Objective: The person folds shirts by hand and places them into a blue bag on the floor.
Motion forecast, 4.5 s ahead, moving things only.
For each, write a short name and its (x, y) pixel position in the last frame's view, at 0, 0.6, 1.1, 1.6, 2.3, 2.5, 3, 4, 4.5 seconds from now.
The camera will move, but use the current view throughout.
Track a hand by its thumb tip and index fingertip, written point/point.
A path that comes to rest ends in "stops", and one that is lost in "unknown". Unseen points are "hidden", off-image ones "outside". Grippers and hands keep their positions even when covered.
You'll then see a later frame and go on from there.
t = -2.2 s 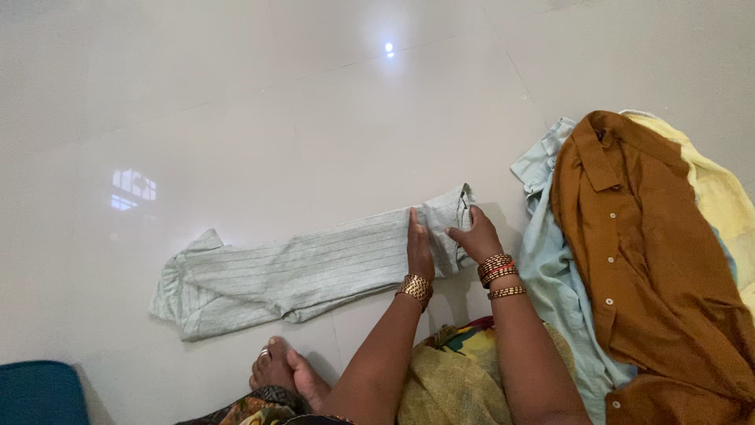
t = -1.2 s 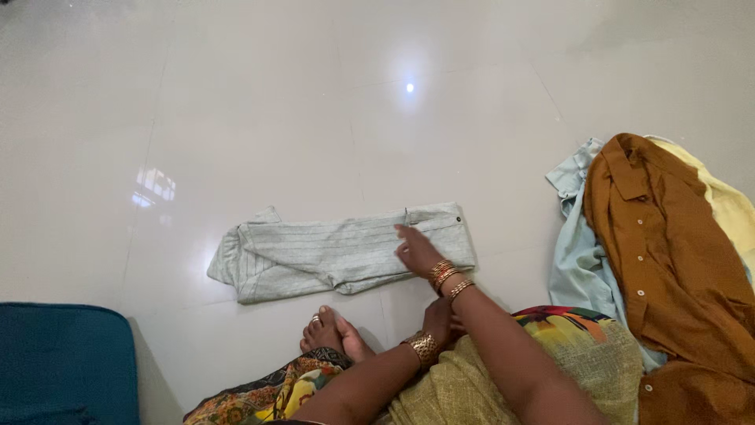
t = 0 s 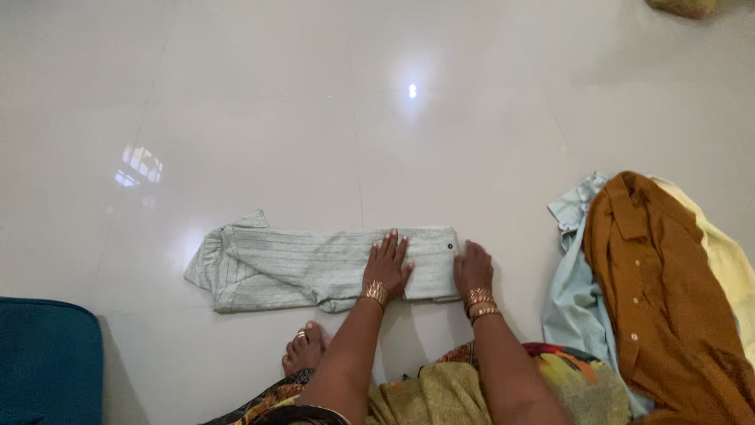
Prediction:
pale green striped shirt: (328, 267) (332, 268) (344, 272) (338, 272) (334, 267) (333, 268) (327, 269) (321, 291) (323, 286)
left hand: (412, 261)/(404, 236) (417, 303)/(406, 268) (438, 295)/(428, 264) (448, 307)/(430, 264) (446, 309)/(432, 282) (462, 343)/(451, 317) (412, 279)/(407, 250) (396, 274)/(390, 250) (397, 277)/(388, 253)
right hand: (457, 254)/(466, 244) (443, 280)/(457, 275) (453, 262)/(459, 255) (434, 262)/(449, 238) (386, 278)/(393, 253) (379, 285)/(386, 259) (431, 252)/(434, 240) (406, 284)/(415, 257) (395, 276)/(401, 251)

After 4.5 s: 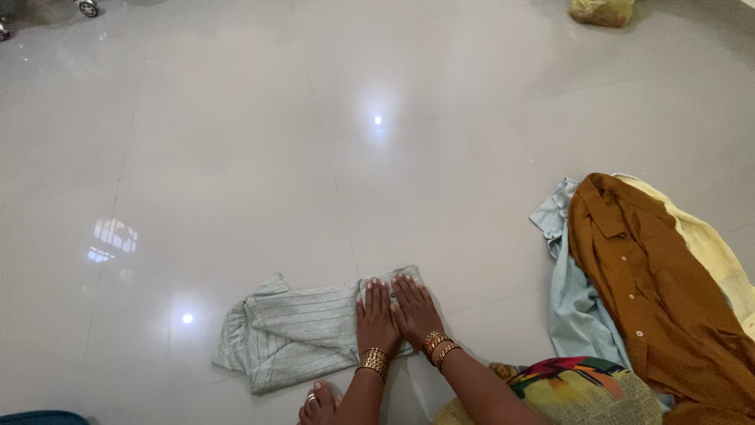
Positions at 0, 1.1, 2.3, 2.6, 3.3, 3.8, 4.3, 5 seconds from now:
pale green striped shirt: (323, 329) (328, 341) (333, 310) (334, 309) (348, 321) (363, 321) (356, 314) (347, 313)
left hand: (396, 307)/(383, 283) (397, 325)/(376, 298) (402, 331)/(380, 299) (409, 345)/(379, 297) (420, 331)/(403, 315) (443, 363)/(433, 353) (411, 301)/(404, 281) (394, 301)/(387, 276)
right hand: (393, 306)/(395, 279) (431, 321)/(434, 302) (416, 315)/(423, 316) (416, 304)/(426, 300) (379, 333)/(379, 315) (376, 362)/(373, 335) (415, 282)/(416, 274) (395, 310)/(396, 282)

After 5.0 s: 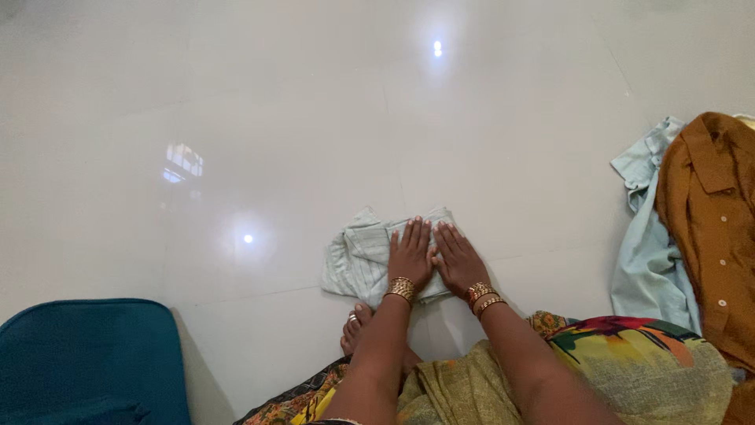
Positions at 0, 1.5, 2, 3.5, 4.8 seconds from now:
pale green striped shirt: (385, 254) (412, 249) (408, 248) (412, 255) (401, 264)
left hand: (433, 247)/(428, 221) (421, 275)/(410, 246) (431, 285)/(405, 246) (429, 310)/(407, 258) (451, 285)/(436, 251)
right hand: (433, 255)/(437, 227) (458, 252)/(459, 234) (451, 252)/(459, 236) (436, 271)/(416, 240) (445, 256)/(446, 229)

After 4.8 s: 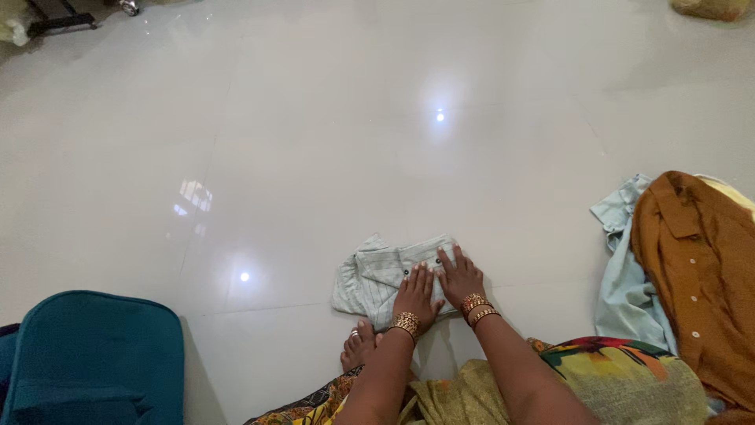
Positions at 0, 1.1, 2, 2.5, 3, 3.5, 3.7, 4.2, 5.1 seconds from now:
left hand: (442, 299)/(431, 268) (430, 302)/(411, 261) (420, 289)/(402, 255) (420, 286)/(400, 260) (423, 288)/(404, 250) (428, 277)/(418, 262) (406, 264)/(406, 262) (345, 256)/(346, 258) (411, 282)/(407, 257)
right hand: (438, 274)/(440, 250) (448, 280)/(461, 275) (437, 267)/(454, 255) (444, 280)/(460, 274) (443, 283)/(459, 278) (423, 271)/(434, 254) (416, 285)/(417, 266) (391, 330)/(386, 308) (407, 289)/(414, 265)

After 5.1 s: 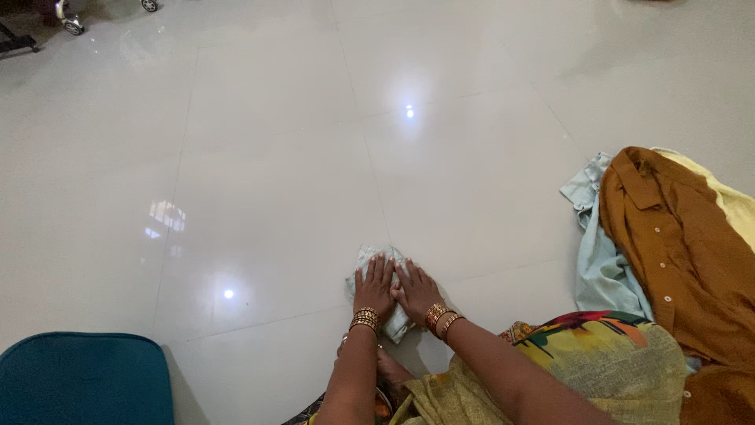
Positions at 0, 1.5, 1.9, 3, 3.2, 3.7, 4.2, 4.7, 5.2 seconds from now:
pale green striped shirt: (390, 290) (398, 275) (396, 277) (398, 289) (400, 291) (404, 286) (410, 284) (408, 287) (405, 289)
left hand: (397, 283)/(390, 259) (369, 274)/(354, 279) (366, 287)/(355, 296) (379, 291)/(363, 285) (384, 300)/(364, 302) (380, 290)/(367, 286) (399, 285)/(395, 291) (386, 273)/(379, 279) (375, 274)/(376, 267)
right hand: (394, 292)/(398, 266) (415, 316)/(394, 299) (414, 313)/(398, 300) (411, 284)/(412, 257) (414, 284)/(411, 255) (409, 309)/(404, 273) (410, 312)/(400, 277) (404, 309)/(405, 278) (415, 289)/(414, 277)

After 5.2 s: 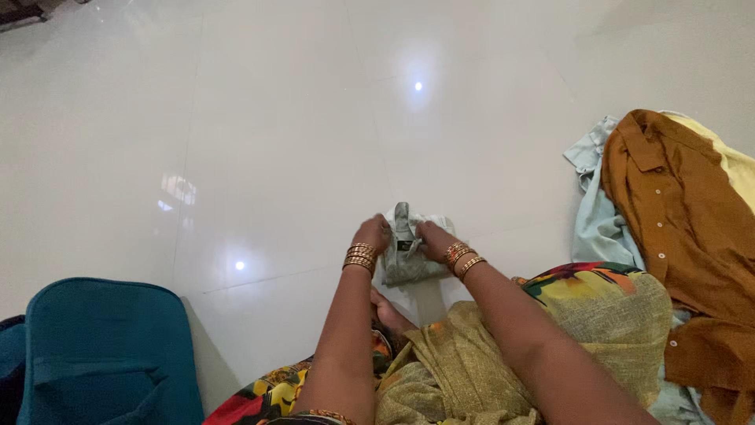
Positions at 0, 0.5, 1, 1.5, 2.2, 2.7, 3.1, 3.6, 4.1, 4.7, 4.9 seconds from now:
left hand: (383, 235)/(383, 228) (388, 240)/(377, 224) (382, 229)/(378, 228) (375, 220)/(374, 223) (371, 227)/(367, 228) (373, 224)/(374, 219) (403, 236)/(399, 216) (402, 240)/(397, 222) (404, 244)/(397, 226) (420, 249)/(414, 228) (419, 251)/(411, 227)
right hand: (421, 247)/(420, 236) (423, 234)/(405, 224) (427, 229)/(422, 228) (428, 219)/(427, 214) (424, 236)/(431, 230) (427, 225)/(431, 218) (405, 235)/(408, 216) (411, 234)/(415, 213) (418, 239)/(421, 220) stops

